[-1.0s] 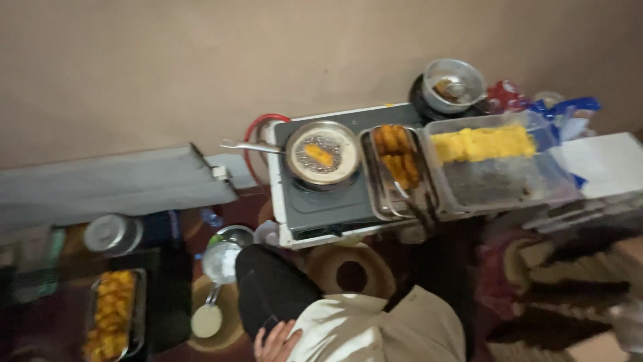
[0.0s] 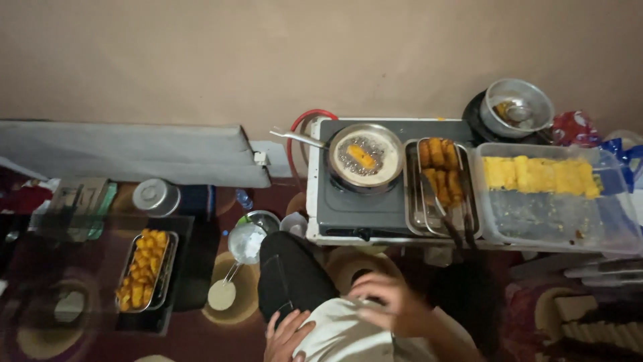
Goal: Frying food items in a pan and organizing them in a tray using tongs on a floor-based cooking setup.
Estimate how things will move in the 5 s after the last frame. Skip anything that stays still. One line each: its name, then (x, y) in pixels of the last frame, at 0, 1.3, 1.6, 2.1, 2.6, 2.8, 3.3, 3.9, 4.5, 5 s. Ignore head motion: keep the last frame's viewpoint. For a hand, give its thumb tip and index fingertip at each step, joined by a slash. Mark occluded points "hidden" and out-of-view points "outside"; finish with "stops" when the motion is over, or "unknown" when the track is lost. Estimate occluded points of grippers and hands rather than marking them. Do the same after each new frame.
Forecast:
metal tongs with black handles: (443, 213) (443, 213) (443, 213) (443, 213) (443, 213) (443, 213) (443, 213) (440, 212) (451, 206) (412, 176)
right hand: (359, 311)/(352, 297) (358, 300)/(355, 294) (359, 297)/(356, 294) (359, 297)/(356, 293) (360, 290)/(355, 288) (363, 281)/(358, 280) (382, 262)/(378, 256) (441, 235)/(468, 213) (450, 226)/(470, 216) (416, 197)/(423, 181)

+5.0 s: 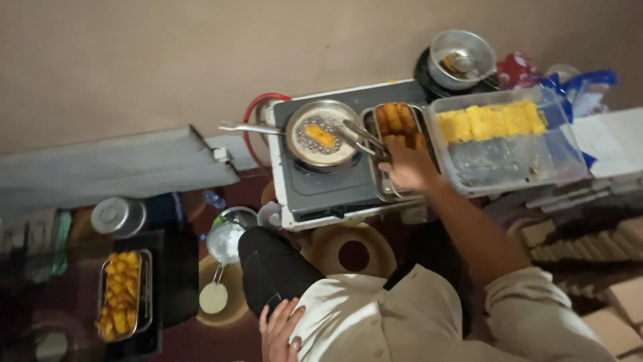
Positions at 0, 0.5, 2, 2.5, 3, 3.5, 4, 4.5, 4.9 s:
metal tongs with black handles: (374, 144) (348, 145) (346, 144) (345, 143) (345, 145) (349, 146) (344, 147) stops
right hand: (380, 164)/(385, 147) (357, 164)/(362, 145) (355, 157)/(357, 154) (358, 159)/(358, 144) (356, 163)/(361, 148) (358, 162)/(360, 147) (357, 163)/(358, 141) (347, 161)/(352, 151) (352, 160)/(358, 150)

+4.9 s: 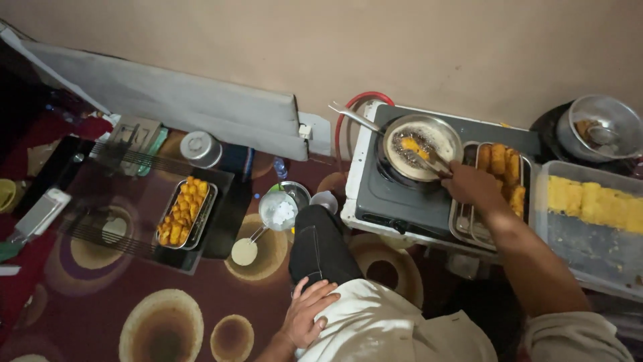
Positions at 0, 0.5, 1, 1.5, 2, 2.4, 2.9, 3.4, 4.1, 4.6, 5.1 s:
metal tongs with black handles: (434, 163) (436, 164) (438, 164) (432, 163) (445, 149) (443, 155) (436, 160) (440, 155) (511, 187) (489, 210) (479, 210)
right hand: (442, 180)/(451, 173) (444, 181)/(453, 172) (445, 181)/(454, 172) (440, 180)/(447, 172) (452, 168)/(464, 169) (449, 173)/(460, 168) (444, 177)/(455, 168) (449, 177)/(461, 167) (510, 217)/(523, 216) (489, 232)/(524, 229) (479, 235)/(514, 228)

